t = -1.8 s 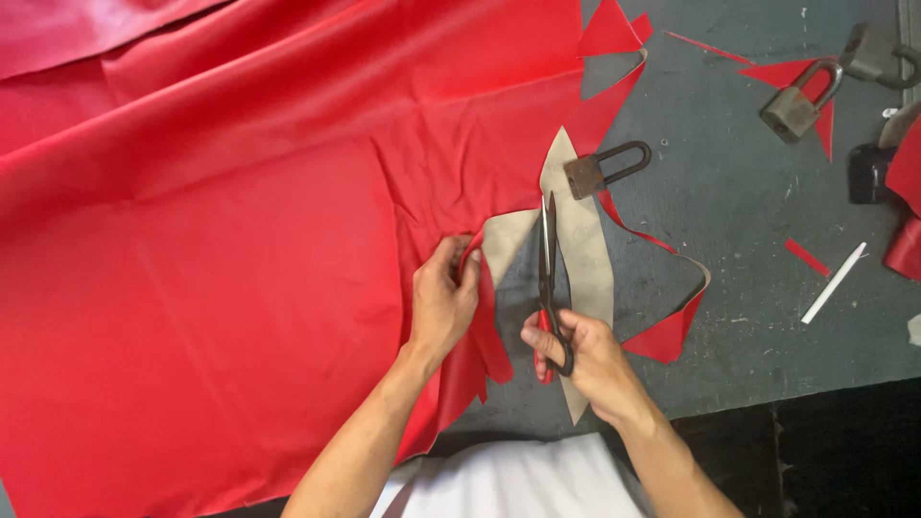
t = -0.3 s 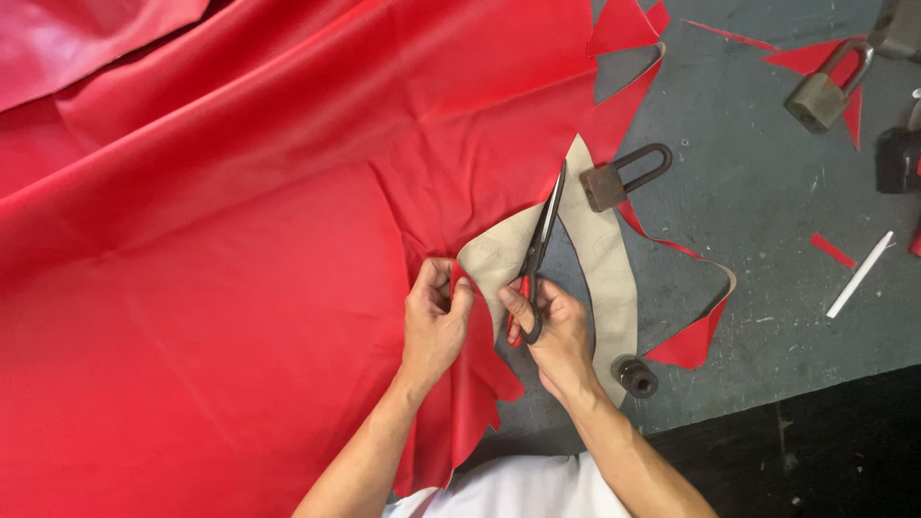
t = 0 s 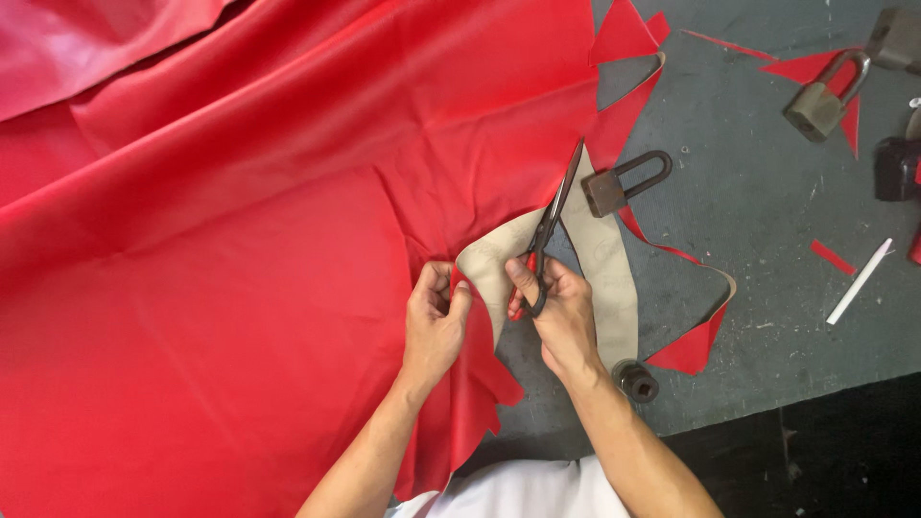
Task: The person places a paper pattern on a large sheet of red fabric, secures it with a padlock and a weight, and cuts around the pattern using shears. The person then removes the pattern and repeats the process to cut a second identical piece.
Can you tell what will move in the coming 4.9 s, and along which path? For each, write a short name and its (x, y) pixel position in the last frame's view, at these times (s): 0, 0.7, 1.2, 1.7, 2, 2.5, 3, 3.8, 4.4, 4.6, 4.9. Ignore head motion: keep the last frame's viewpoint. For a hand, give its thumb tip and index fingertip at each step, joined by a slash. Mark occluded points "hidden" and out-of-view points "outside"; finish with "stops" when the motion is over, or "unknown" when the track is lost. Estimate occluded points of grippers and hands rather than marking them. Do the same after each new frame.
shears with red and black handles: (544, 235) (562, 222) (650, 340) (798, 192) (817, 148) (788, 165) stops
brown long-shackle padlock: (622, 186) (622, 186) (622, 186) (692, 98) (726, 72) stops
dark cylindrical metal weight: (636, 383) (636, 383) (636, 383) (849, 197) (848, 129) stops
white marking pen: (859, 282) (859, 282) (859, 282) (859, 282) (859, 282) (915, 232) (808, 325) (695, 374) (703, 363) (706, 345) (743, 262)
curved beige and red pattern piece: (606, 266) (606, 266) (606, 266) (606, 266) (630, 194) (640, 205) (573, 277) (582, 266) stops
large red fabric sheet: (266, 259) (261, 284) (414, 433) stops
long thin red fabric scrap: (717, 273) (717, 273) (717, 273) (830, 146) (821, 94) stops
left hand: (466, 281)/(465, 278) (456, 272)/(457, 269) (607, 215)/(606, 212) (709, 133)/(707, 84) (744, 222)/(742, 184) (672, 319)/(661, 296) (554, 352)/(539, 326) (631, 374)/(635, 321) (631, 373)/(634, 318) (630, 370)/(633, 316) (593, 324)/(578, 295)
right hand: (512, 268)/(511, 272) (525, 260)/(525, 265) (637, 392)/(647, 377) (768, 253)/(803, 238) (782, 216)/(860, 157) (890, 232)/(916, 206) (767, 319)/(762, 307) (664, 373)/(652, 365) (668, 354)/(657, 345) (671, 344)/(666, 336) (708, 271)/(742, 279)

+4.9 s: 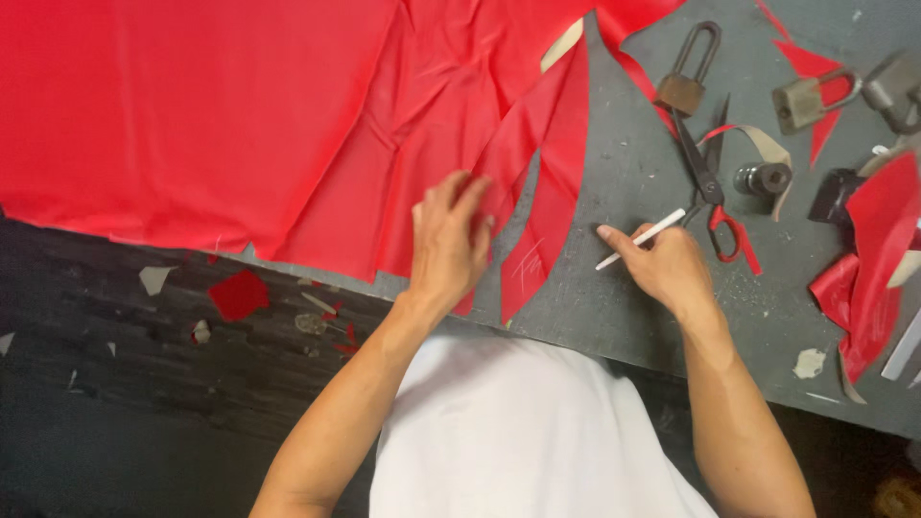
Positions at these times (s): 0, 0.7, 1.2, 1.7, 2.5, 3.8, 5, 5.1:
curved beige and red pattern piece: (507, 151) (469, 117) outside (90, 8) (373, 114) (426, 91) (443, 79) (443, 79)
curved red fabric piece with beige back: (558, 187) (560, 190) (775, 189) (265, 301) (516, 82) (503, 132) (510, 142) (510, 141)
left hand: (492, 225)/(490, 181) (448, 136)/(454, 111) outside outside (381, 180)/(385, 125) (488, 209)/(519, 136) (479, 222)/(530, 145) (476, 224)/(526, 155)
right hand: (609, 238)/(635, 265) (533, 273)/(546, 238) (666, 172)/(669, 154) (368, 287)/(355, 285) (482, 161)/(522, 122) (465, 276)/(499, 272) (457, 269)/(496, 273) (457, 268)/(497, 272)

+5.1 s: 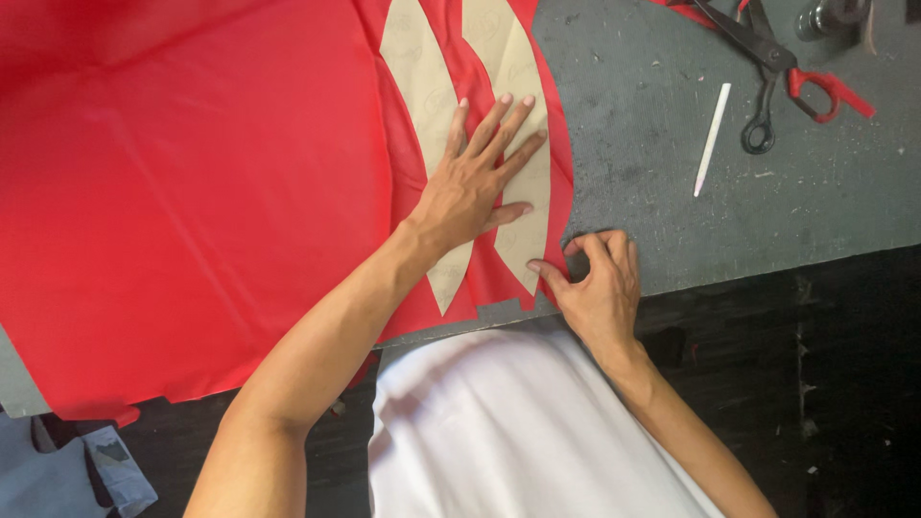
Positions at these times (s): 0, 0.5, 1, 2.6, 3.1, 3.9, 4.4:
brown long-shackle padlock: outside outside outside hidden (521, 182) (550, 188) (550, 188)
dark cylindrical metal weight: (833, 14) (833, 14) (833, 14) (833, 14) (833, 14) (861, 3) (632, 90)
curved red fabric piece with beige back: (524, 129) (526, 123) (531, 103) stops
left hand: (532, 217)/(548, 131) (521, 245)/(544, 142) (522, 245)/(547, 139) (511, 261)/(543, 142) (506, 261)/(520, 107) (551, 136)/(547, 90) (561, 144)/(537, 54)
right hand: (532, 266)/(573, 253) (532, 266)/(573, 248) (617, 164)/(644, 153) unknown

